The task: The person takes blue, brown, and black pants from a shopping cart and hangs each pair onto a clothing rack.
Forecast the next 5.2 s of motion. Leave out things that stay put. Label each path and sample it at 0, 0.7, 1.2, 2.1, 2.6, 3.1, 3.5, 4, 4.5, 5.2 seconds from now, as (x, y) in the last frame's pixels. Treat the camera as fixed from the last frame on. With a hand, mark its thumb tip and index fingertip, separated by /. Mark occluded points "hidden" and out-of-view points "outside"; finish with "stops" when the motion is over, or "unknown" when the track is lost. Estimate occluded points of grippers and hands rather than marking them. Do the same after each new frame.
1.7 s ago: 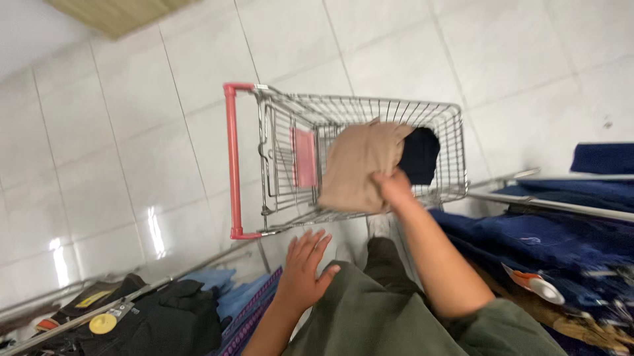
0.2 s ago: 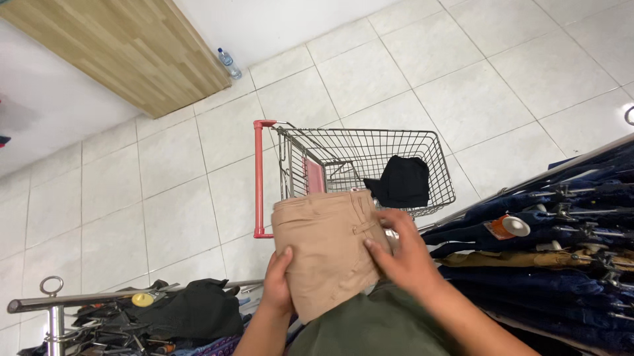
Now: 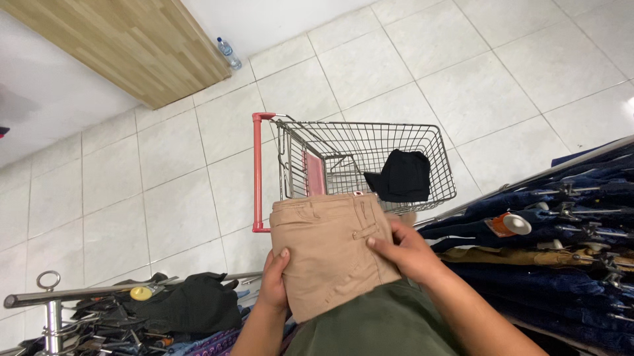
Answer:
tan cargo pants: (329, 252) (366, 240) (385, 261) outside outside outside outside outside outside outside
left hand: (287, 251)/(299, 241) (359, 280)/(350, 233) (364, 290)/(361, 311) (439, 341)/(425, 349) outside outside outside outside outside outside
right hand: (370, 240)/(367, 229) (373, 240)/(366, 226) (371, 297)/(392, 263) outside outside outside outside outside outside outside

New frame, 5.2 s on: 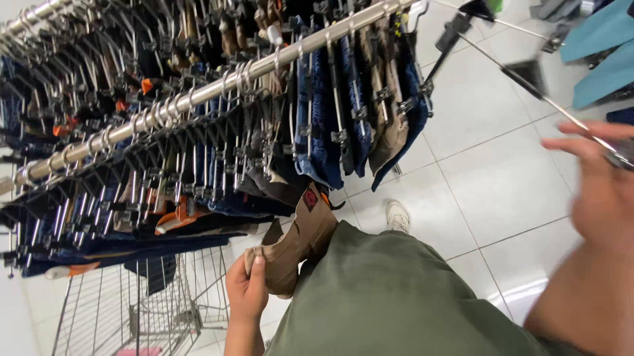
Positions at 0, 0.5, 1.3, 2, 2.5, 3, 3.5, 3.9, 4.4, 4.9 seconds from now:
tan cargo pants: (297, 242) (285, 257) (287, 256) (280, 256) (266, 262) (279, 284) (277, 275) (299, 257) (308, 257) (298, 251)
metal hanger with black clips: (525, 79) (329, 235) (348, 207) (331, 220) (325, 223) (316, 232) (320, 224) (343, 245) (371, 307) (312, 258)
left hand: (259, 258)/(256, 278) (248, 253)/(266, 243) (290, 250)/(292, 233) (280, 273)/(281, 274) (280, 277)/(270, 277) (271, 279)/(268, 269) (292, 284)/(274, 252) (279, 271)/(275, 256) (269, 315)/(271, 289) (207, 289)/(220, 278)
right hand: (580, 138)/(565, 147) (409, 256)/(395, 251) (313, 275)/(290, 236) (304, 245)/(293, 226) (283, 265)/(272, 255) (284, 263)/(267, 246) (287, 267)/(271, 246) (377, 257)/(344, 230) (339, 181)/(322, 169) (378, 214)/(381, 210)

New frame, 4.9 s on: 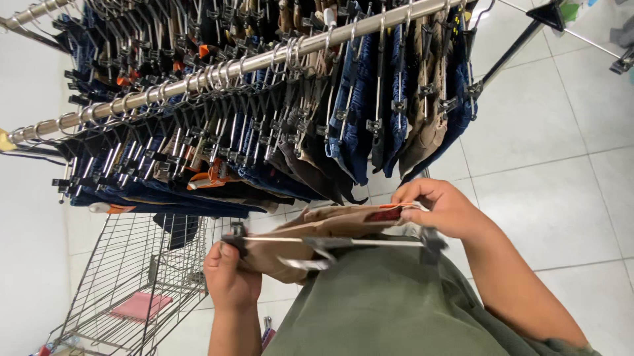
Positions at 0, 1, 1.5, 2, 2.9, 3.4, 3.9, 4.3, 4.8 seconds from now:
tan cargo pants: (317, 232) (309, 215) (362, 198) (366, 194) (392, 198) (463, 211) (560, 201) (529, 93) (488, 74)
metal hanger with black clips: (329, 243) (292, 203) (299, 233) (292, 220) (336, 227) (431, 222) (565, 164) (586, 60) (523, 32)
left hand: (228, 249)/(241, 242) (243, 243)/(208, 245) (322, 234)/(319, 211) (322, 225)/(320, 210) (375, 228)/(374, 206) (481, 236)/(478, 205) (482, 203)/(484, 212) (355, 269)/(341, 279) (340, 291)/(335, 301)
right hand: (402, 213)/(406, 210) (355, 218)/(352, 211) (334, 236)/(342, 232) (352, 220)/(344, 218) (384, 238)/(376, 211) (477, 237)/(484, 243) outside outside (558, 82)/(563, 77)

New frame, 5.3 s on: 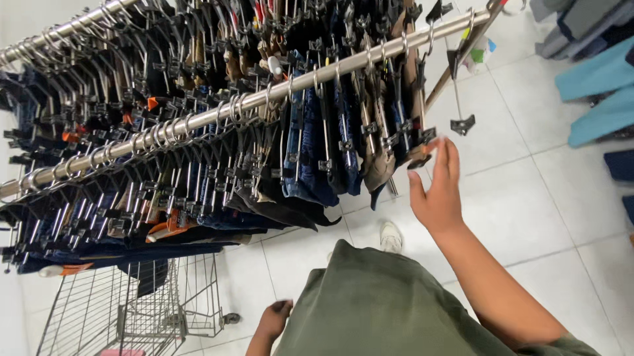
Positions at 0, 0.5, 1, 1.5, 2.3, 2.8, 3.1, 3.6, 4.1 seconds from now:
tan cargo pants: (412, 99) (412, 99) (412, 99) (412, 99) (389, 169) (392, 179) (398, 179) (395, 177) (375, 169)
left hand: (294, 299)/(291, 302) (322, 308)/(322, 307) (372, 315)/(370, 316) (399, 226)/(398, 214) (377, 185)/(373, 181) (390, 206)/(392, 212) (382, 198)/(387, 202) (382, 209)/(388, 210) (355, 216)/(358, 219)
right hand: (415, 172)/(442, 140) (424, 281)/(425, 284) (461, 262)/(468, 275) (410, 171)/(411, 162) (404, 181)/(402, 183) (407, 192)/(403, 193) (407, 194)/(403, 198) (401, 201)/(401, 206) (392, 184)/(390, 183)

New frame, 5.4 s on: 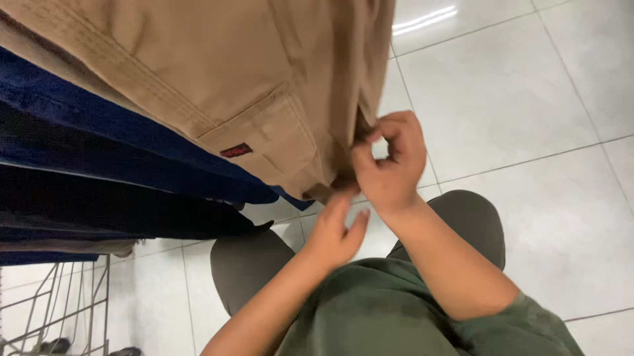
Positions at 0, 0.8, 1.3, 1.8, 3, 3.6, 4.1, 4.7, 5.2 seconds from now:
tan cargo pants: (267, 84) (270, 94) (255, 125) (241, 135) outside outside outside outside hidden
left hand: (367, 212)/(362, 190) (339, 207)/(346, 213) (354, 220)/(355, 224) (320, 210)/(328, 221) (265, 239)/(245, 230) unknown
right hand: (370, 142)/(371, 142) (387, 181)/(387, 184) (386, 200)/(377, 206) (359, 230)/(365, 233) (436, 206)/(441, 209) (440, 214)/(446, 215) unknown

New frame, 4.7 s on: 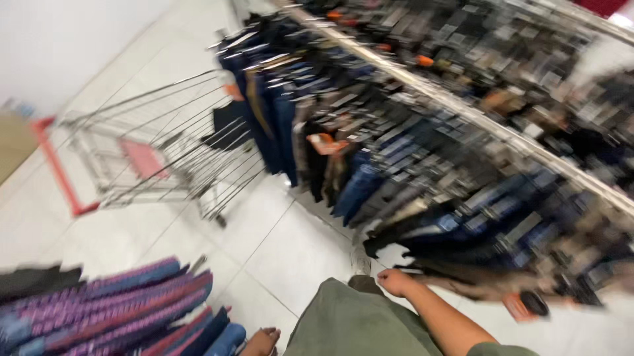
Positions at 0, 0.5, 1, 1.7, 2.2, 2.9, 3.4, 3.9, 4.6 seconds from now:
black pants: (230, 127) (230, 127) (230, 127) (230, 127) (234, 125) (224, 128) (186, 130) (233, 179) (291, 213)
left hand: (284, 333)/(281, 329) (290, 347)/(290, 349) (241, 291)/(243, 289) (160, 195)/(152, 185) (176, 188)/(150, 184) (181, 190)/(149, 184) (165, 163)/(175, 169) (173, 133)/(192, 130) (259, 225)/(272, 221)
right hand: (376, 279)/(376, 276) (344, 240)/(342, 238) (350, 234)/(351, 238) (208, 137)/(207, 137) (244, 127)/(252, 120) (233, 121)/(247, 124) (188, 124)/(189, 118) (249, 178)/(255, 176) (313, 214)/(311, 177)

